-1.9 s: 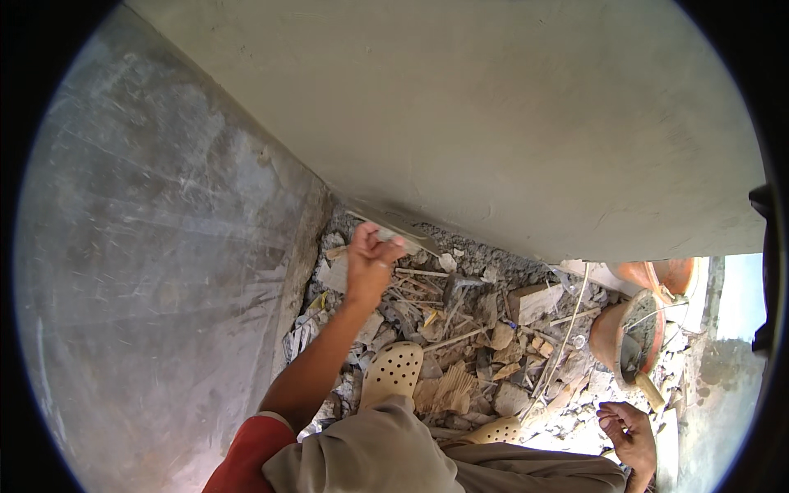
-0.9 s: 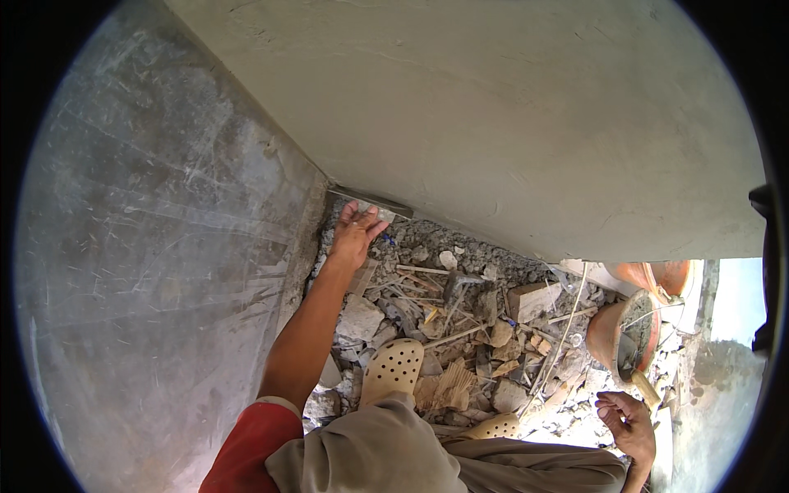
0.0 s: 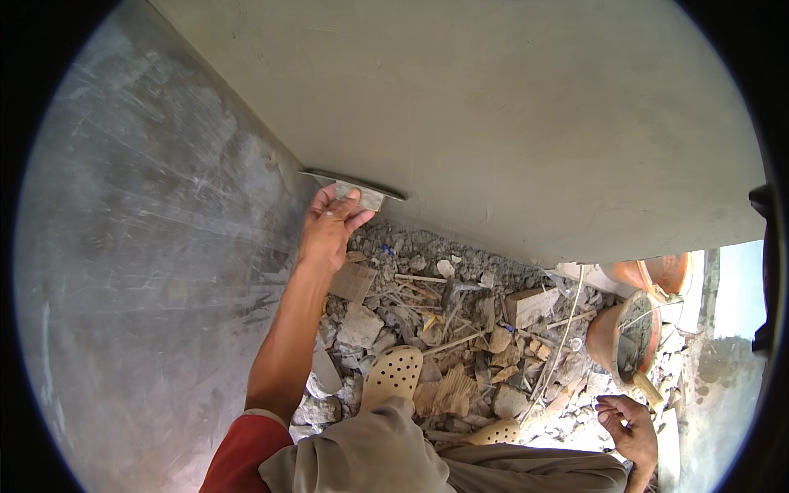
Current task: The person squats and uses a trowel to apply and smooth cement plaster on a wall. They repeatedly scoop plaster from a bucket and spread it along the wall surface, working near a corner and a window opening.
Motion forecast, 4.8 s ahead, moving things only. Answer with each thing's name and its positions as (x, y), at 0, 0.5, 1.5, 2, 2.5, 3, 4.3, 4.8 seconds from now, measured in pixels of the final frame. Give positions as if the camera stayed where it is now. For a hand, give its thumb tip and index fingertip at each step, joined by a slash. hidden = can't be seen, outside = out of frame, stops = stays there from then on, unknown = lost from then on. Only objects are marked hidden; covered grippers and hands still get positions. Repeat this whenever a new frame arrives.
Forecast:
rectangular plastering trowel with block handle: (354, 190) (328, 137) (369, 224) (371, 218) (349, 180) (298, 78) (379, 162) (315, 116)
left hand: (352, 190)/(347, 189) (320, 136)/(314, 136) (371, 229)/(360, 221) (372, 222)/(360, 216) (344, 182)/(337, 177) (273, 75)/(286, 82) (393, 161)/(364, 126) (298, 116)/(303, 120)

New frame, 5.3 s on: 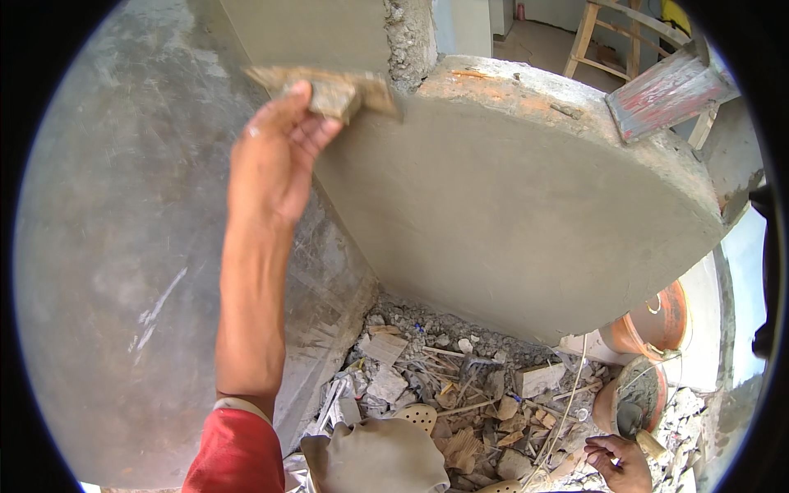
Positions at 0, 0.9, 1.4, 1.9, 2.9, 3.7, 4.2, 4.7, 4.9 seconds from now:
rectangular plastering trowel with block handle: (325, 94) (573, 225) (439, 240) (421, 175) (392, 253) (338, 164) (356, 189) (318, 67) (396, 152)
left hand: (305, 86)/(315, 88) (546, 262)/(531, 223) (441, 246)/(427, 248) (384, 355)/(401, 300) (297, 426)/(327, 393) (297, 445)/(325, 418) (299, 450)/(328, 427) (291, 462)/(327, 443) (293, 466)/(329, 446)
right hand: (592, 457)/(590, 441) (594, 447)/(593, 428) (452, 305)/(437, 270) (436, 222)/(439, 181) (405, 267)/(399, 236) (356, 176)/(354, 141) (374, 204)/(365, 171) (346, 93)/(337, 79) (402, 184)/(412, 175)

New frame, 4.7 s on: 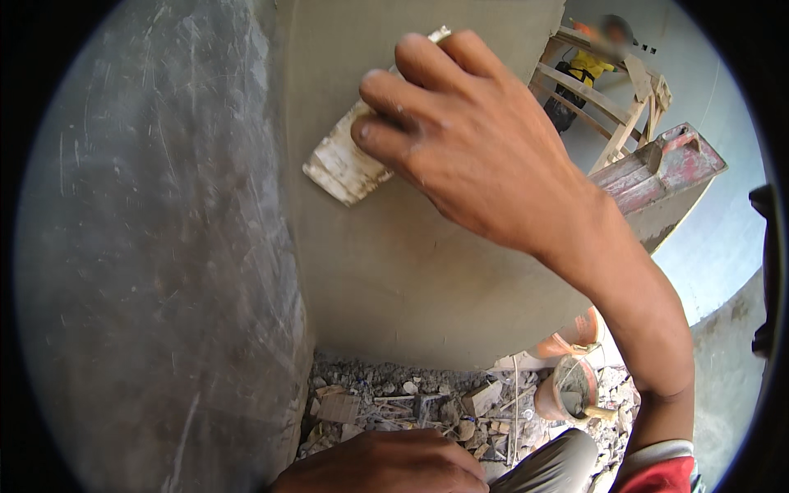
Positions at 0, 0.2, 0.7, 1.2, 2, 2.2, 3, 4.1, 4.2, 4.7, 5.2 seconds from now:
rectangular plastering trowel with block handle: (380, 123) (413, 226) (461, 2) (367, 236) (452, 123) (459, 91) (402, 53) (446, 147) (406, 142) outside (373, 219)
right hand: (412, 167)/(399, 145) (424, 259)/(428, 250) (498, 24)/outside (391, 256)/(385, 234) (438, 153)/(478, 125) (425, 121)/(465, 102) (393, 70)/(430, 56) (429, 177)/(459, 157) (398, 171)/(430, 148) (496, 10)/outside (397, 240)/(391, 218)

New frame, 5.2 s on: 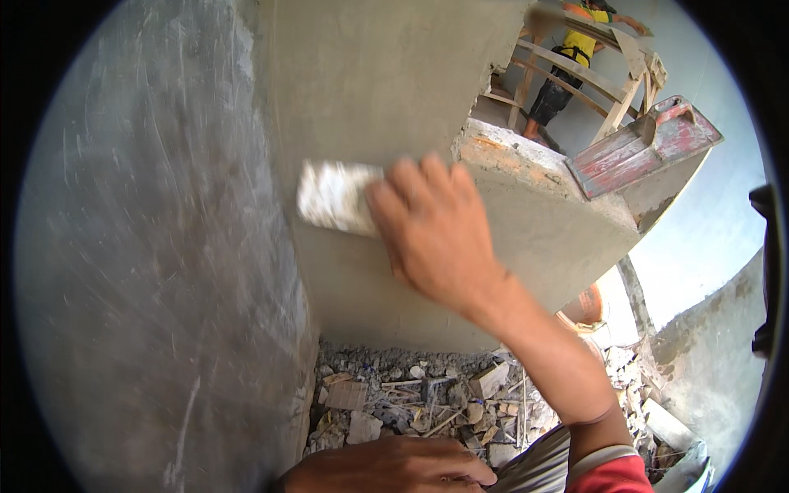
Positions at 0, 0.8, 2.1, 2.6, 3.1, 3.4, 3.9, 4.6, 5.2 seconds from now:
rectangular plastering trowel with block handle: (367, 200) (417, 295) (526, 219) (541, 261) (408, 275) (485, 259) (484, 283) (441, 270) (445, 292)
right hand: (392, 219)/(385, 198) (431, 305)/(419, 282) (543, 248)/(538, 216) (536, 282)/(548, 262) (428, 290)/(425, 262) (500, 284)/(490, 255) (492, 299)/(498, 277) (450, 292)/(445, 263) (461, 304)/(456, 277)

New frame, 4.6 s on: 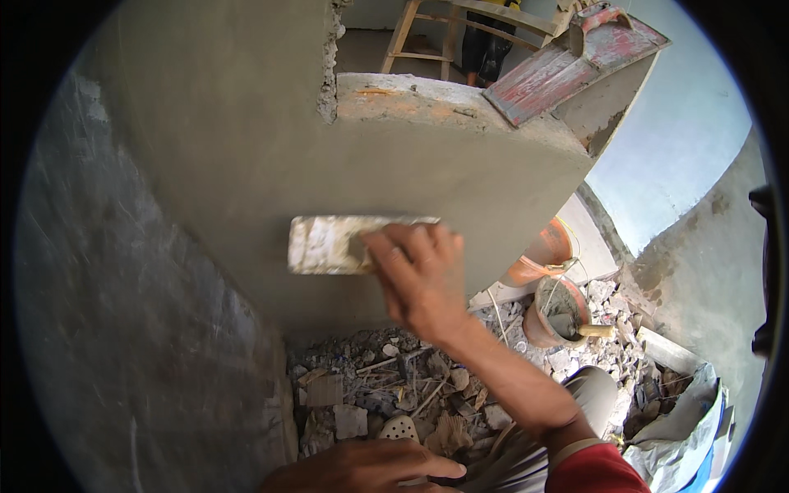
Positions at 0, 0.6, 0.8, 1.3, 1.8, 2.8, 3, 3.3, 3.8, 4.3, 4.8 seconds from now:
rectangular plastering trowel with block handle: (362, 245) (379, 266) (481, 171) (303, 273) (422, 156) (494, 161) (449, 245) (538, 197) (400, 252) (555, 221) (555, 181)
left hand: outside outside outside outside outside outside/(456, 464) (430, 488)/(456, 441) (459, 490)/(485, 427) (542, 459)/(532, 439) (494, 469)/(499, 447) (482, 475)/(486, 456)
right hand: (380, 266)/(363, 237) (401, 276)/(386, 248) (467, 199)/(479, 173) (326, 286)/(320, 255) (427, 181)/(437, 154) (515, 198)/(507, 167) (466, 265)/(454, 237) (527, 222)/(542, 197) (415, 270)/(420, 232) (560, 227)/(560, 214) (538, 201)/(559, 191)

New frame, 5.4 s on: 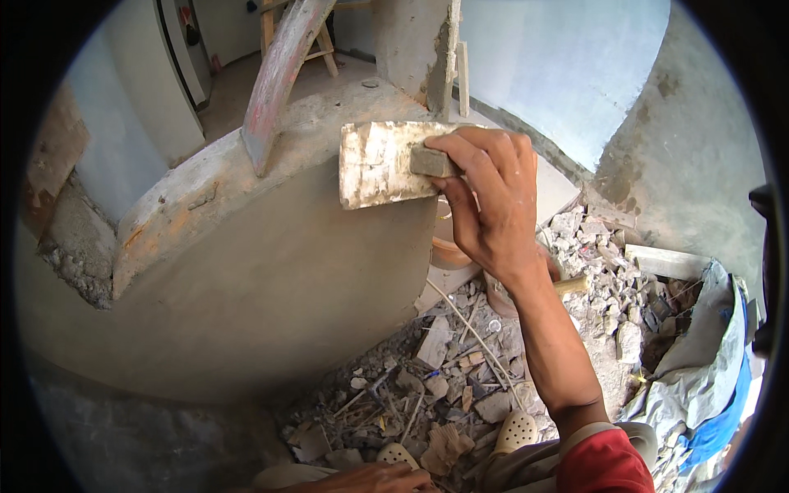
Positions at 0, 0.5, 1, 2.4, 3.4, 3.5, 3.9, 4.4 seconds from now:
rectangular plastering trowel with block handle: (419, 163) (403, 252) (402, 273) (407, 241) (459, 259) (453, 263) (457, 259) (473, 230)
right hand: (443, 185)/(430, 151) (435, 263)/(412, 241) (422, 270)/(401, 255) (435, 252)/(417, 233) (469, 260)/(451, 247) (462, 264)/(444, 251) (469, 264)/(450, 245) (495, 241)/(471, 220)

